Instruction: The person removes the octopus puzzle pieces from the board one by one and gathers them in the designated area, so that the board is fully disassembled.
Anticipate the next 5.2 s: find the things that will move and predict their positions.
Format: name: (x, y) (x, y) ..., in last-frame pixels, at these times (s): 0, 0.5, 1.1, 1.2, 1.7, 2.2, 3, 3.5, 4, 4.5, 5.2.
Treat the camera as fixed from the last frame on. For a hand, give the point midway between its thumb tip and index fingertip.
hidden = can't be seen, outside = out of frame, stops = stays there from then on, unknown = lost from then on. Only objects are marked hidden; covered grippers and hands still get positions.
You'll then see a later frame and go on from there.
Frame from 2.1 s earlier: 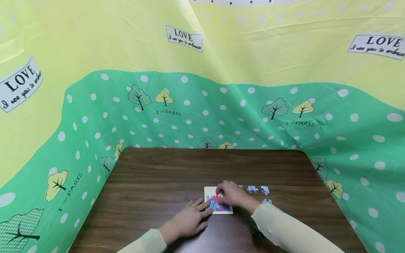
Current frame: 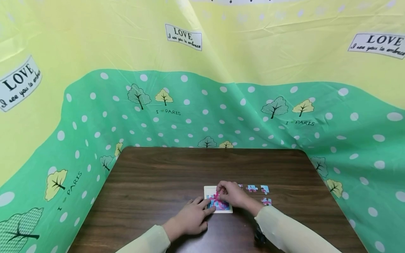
pink center puzzle piece: (216, 197) (217, 198) (217, 198) (218, 198) (224, 195) (240, 196) (255, 200) (255, 200) (254, 200) hidden hidden
right hand: (224, 196) (224, 196) (224, 197) (224, 197) (229, 193) (247, 193) (262, 197) (261, 197) (261, 198) (254, 195) (223, 195)

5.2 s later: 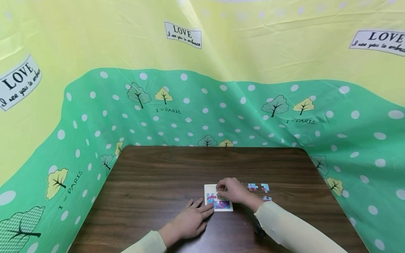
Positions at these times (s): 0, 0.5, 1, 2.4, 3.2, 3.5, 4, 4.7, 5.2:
blue and pink edge puzzle piece: (211, 197) (211, 197) (211, 198) (212, 194) (230, 192) (236, 195) (242, 198) stops
right hand: (223, 194) (218, 197) (218, 199) (220, 194) (239, 191) (244, 194) (251, 198) (252, 198) (258, 196)

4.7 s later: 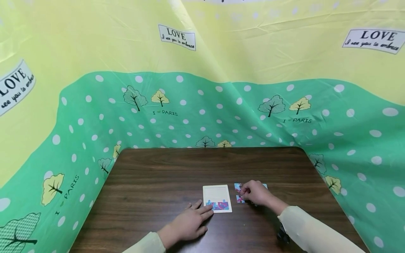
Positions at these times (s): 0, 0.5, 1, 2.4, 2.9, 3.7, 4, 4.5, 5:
purple corner puzzle piece: (224, 206) (224, 206) (224, 206) (224, 206) (224, 206) (224, 206) (225, 206) (233, 204) (253, 209)
left hand: (216, 222) (220, 220) (225, 220) (224, 223) stops
right hand: (250, 198) (256, 196) (238, 203) (228, 207) (230, 209) (230, 205) (231, 204) (239, 202) (258, 206)

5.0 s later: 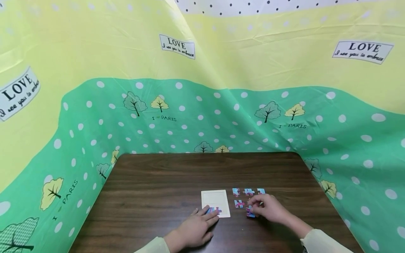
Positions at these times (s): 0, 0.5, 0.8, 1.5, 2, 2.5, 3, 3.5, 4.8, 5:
purple corner puzzle piece: (251, 212) (263, 217) (268, 217) (268, 218) (268, 217) (267, 214) stops
left hand: (222, 228) (222, 227) (222, 227) (222, 227) (221, 226) (217, 227) stops
right hand: (256, 210) (269, 215) (275, 216) (275, 216) (275, 216) (262, 209) (233, 203) (224, 209) stops

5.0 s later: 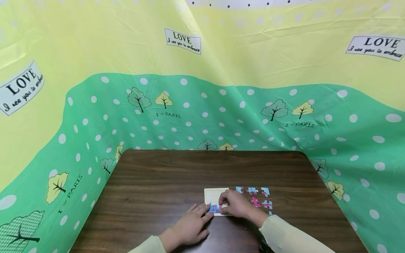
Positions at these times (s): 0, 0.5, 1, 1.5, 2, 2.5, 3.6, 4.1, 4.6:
blue and purple edge puzzle piece: (218, 209) (218, 209) (226, 208) (246, 212) (255, 216) (257, 217) stops
right hand: (227, 210) (227, 210) (234, 208) (254, 211) (265, 216) (266, 217) (252, 211) (227, 207) (219, 207)

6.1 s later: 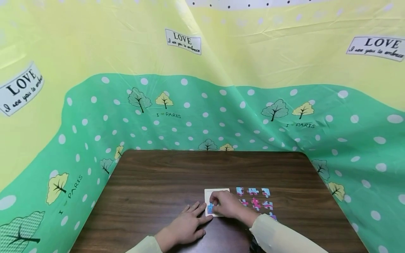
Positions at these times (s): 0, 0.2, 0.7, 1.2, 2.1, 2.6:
light blue corner puzzle piece: (211, 209) (211, 209) (217, 208) (233, 209) (243, 215) (244, 215)
right hand: (218, 209) (219, 208) (224, 206) (239, 206) (250, 211) (251, 212)

